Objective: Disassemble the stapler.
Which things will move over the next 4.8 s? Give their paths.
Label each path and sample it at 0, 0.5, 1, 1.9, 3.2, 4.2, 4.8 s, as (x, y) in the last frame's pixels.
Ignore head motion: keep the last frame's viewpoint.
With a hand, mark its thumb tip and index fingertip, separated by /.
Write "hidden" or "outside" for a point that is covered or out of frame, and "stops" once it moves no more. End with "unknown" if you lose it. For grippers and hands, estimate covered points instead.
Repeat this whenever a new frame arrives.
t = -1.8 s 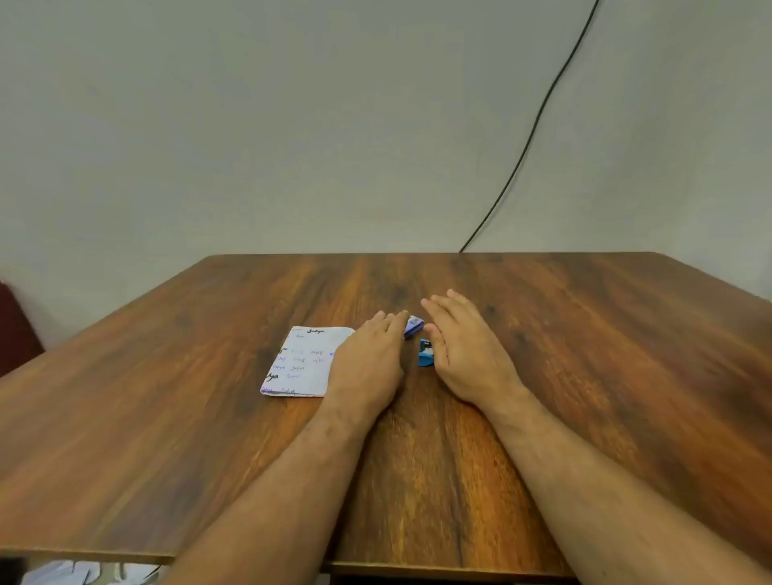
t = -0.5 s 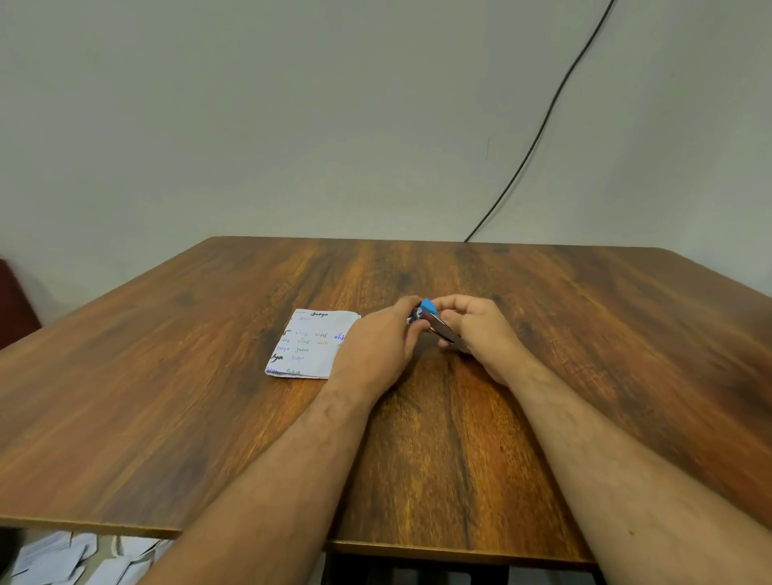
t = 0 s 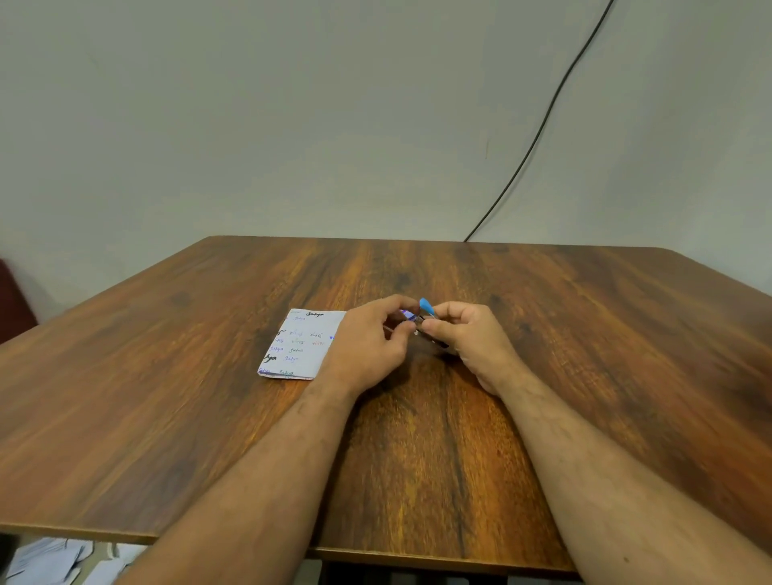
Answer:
blue and metal stapler: (429, 323) (432, 322) (445, 327) (417, 327) (454, 327) (450, 335) (424, 334)
left hand: (411, 321)/(423, 306) (408, 321)/(420, 301) (410, 315)/(417, 302) (410, 326)/(407, 322) (413, 330)/(418, 314) (400, 338)/(410, 330) (397, 339)/(403, 334)
right hand: (422, 322)/(417, 321) (429, 318)/(419, 312) (442, 317)/(431, 303) (418, 339)/(415, 312) (472, 304)/(488, 273) (478, 326)/(466, 309) (441, 323)/(432, 316)

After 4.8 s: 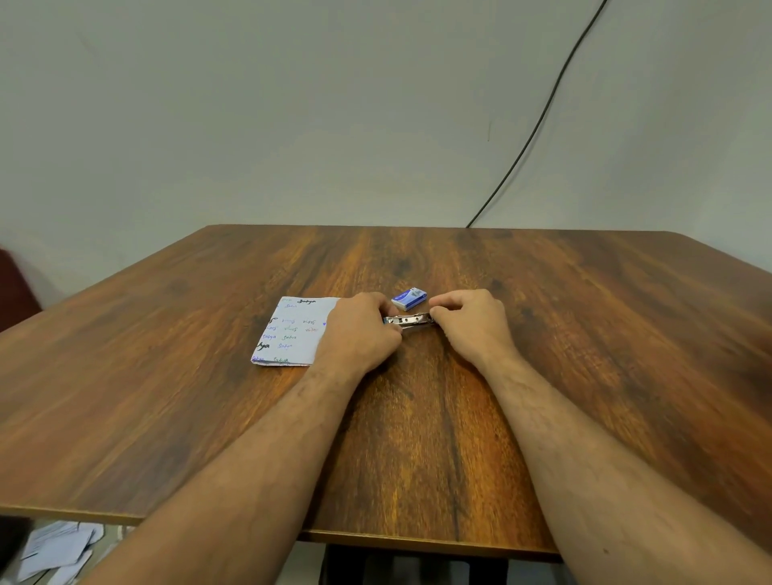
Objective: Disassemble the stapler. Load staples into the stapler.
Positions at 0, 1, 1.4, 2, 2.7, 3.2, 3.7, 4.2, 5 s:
blue and metal stapler: (422, 320) (406, 322) (410, 321) (424, 319) (400, 319) (406, 319) (413, 321) (431, 321) (432, 318)
right hand: (440, 308)/(430, 301) (413, 310)/(413, 316) (431, 311)/(414, 310) (446, 306)/(427, 304) (403, 308)/(416, 316) (417, 313)/(414, 319) (432, 311)/(421, 308) (450, 305)/(443, 315) (456, 319)/(421, 303)

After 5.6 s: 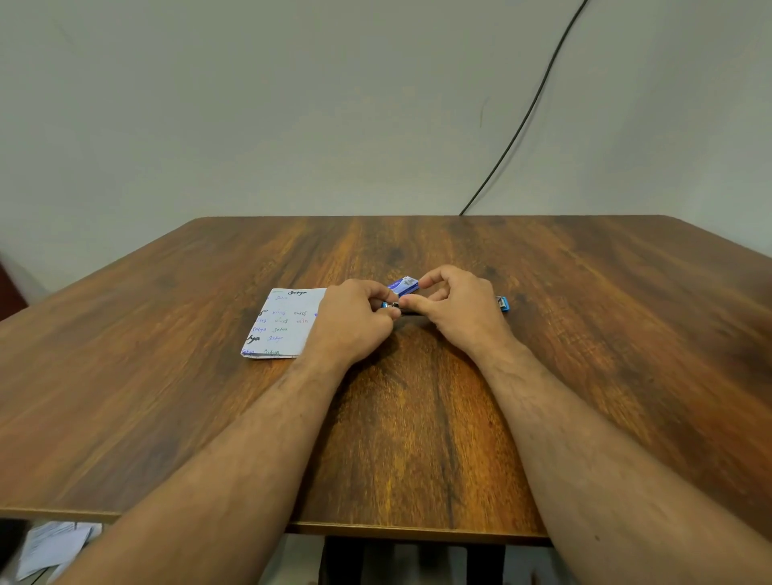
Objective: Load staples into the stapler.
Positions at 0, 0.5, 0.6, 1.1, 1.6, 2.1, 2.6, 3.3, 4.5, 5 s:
blue and metal stapler: (410, 311) (419, 310) (419, 310) (416, 307) (416, 299) (411, 298) (418, 296) (416, 307) (417, 313) (417, 313)
left hand: (393, 309)/(399, 298) (392, 310)/(398, 298) (392, 310)/(398, 299) (384, 307)/(394, 297) (379, 307)/(382, 273) (378, 308)/(396, 282) (381, 299)/(389, 290) (382, 297)/(390, 297) (390, 307)/(399, 267) (389, 315)/(395, 284)
right hand: (400, 298)/(418, 286) (415, 300)/(421, 291) (416, 300)/(421, 292) (438, 303)/(423, 299) (426, 297)/(422, 296) (422, 295)/(417, 287) (429, 298)/(423, 289) (425, 290)/(423, 292) (422, 318)/(409, 315) (411, 318)/(409, 319)

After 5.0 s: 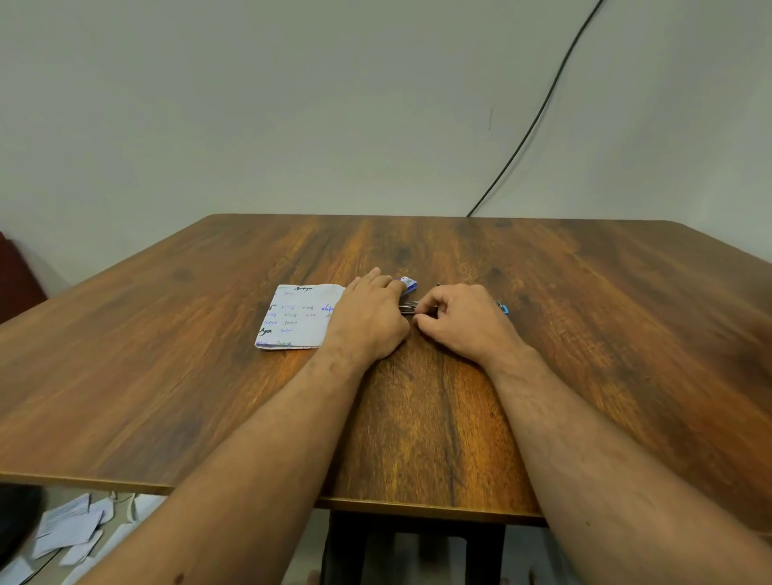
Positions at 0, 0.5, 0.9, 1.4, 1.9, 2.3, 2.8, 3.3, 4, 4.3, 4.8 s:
small blue and white staple box: (408, 285) (402, 284) (414, 266) (410, 277) (408, 278) (410, 287) (406, 293) stops
left hand: (396, 311)/(402, 282) (406, 295)/(406, 306) (421, 291)/(414, 285) (420, 302)/(416, 261) (391, 294)/(412, 267) (399, 299)/(419, 276) (427, 309)/(419, 272) (424, 301)/(424, 276) (426, 302)/(421, 287) (426, 301)/(421, 284) (417, 307)/(418, 284)
right hand: (417, 314)/(415, 316) (423, 304)/(424, 307) (438, 280)/(436, 278) (436, 280)/(434, 280) (436, 277)/(434, 277) (434, 271)/(436, 268) (432, 277)/(430, 275) (440, 269)/(438, 266) (422, 287)/(419, 276) (427, 282)/(428, 266) (450, 289)/(428, 289)

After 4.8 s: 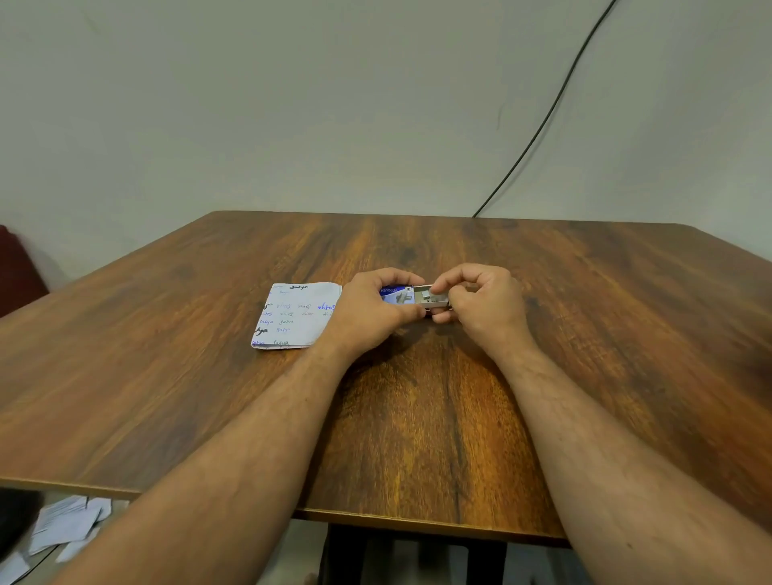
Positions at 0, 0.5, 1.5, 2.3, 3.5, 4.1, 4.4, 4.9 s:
left hand: (422, 309)/(423, 285) (417, 308)/(420, 289) (418, 315)/(420, 296) (414, 323)/(422, 306) (417, 299)/(413, 286) (428, 298)/(426, 282) (430, 296)/(429, 279) (431, 292)/(430, 278)
right hand: (456, 291)/(434, 291) (449, 293)/(430, 294) (441, 301)/(424, 302) (442, 306)/(425, 308) (463, 259)/(451, 256) (437, 276)/(424, 276) (438, 271)/(425, 272) (453, 274)/(446, 271)

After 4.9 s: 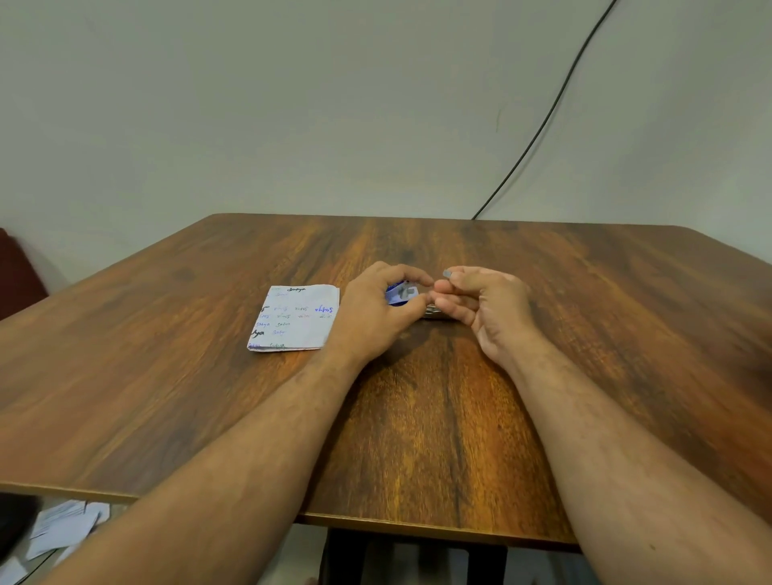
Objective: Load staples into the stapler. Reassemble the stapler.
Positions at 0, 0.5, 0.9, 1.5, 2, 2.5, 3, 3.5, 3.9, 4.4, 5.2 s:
short strip of staples: (448, 274) (428, 282) (438, 279) (453, 275) (464, 271) (433, 284) (425, 283) (418, 285) (416, 289) (427, 296) (426, 306)
left hand: (430, 295)/(429, 281) (424, 283)/(425, 272) (421, 283)/(410, 254) (386, 301)/(382, 272) (378, 303)/(394, 277) (420, 287)/(429, 265) (417, 281)/(422, 276) (413, 285)/(409, 270) (407, 290)/(408, 272) (409, 309)/(411, 293) (406, 313)/(411, 303)
right hand: (452, 277)/(445, 273) (431, 283)/(421, 288) (430, 278)/(426, 286) (458, 273)/(456, 265) (465, 272)/(471, 260) (438, 284)/(434, 277) (430, 285)/(426, 280) (425, 287)/(419, 279) (420, 291)/(418, 289) (432, 294)/(426, 291) (432, 301)/(426, 296)

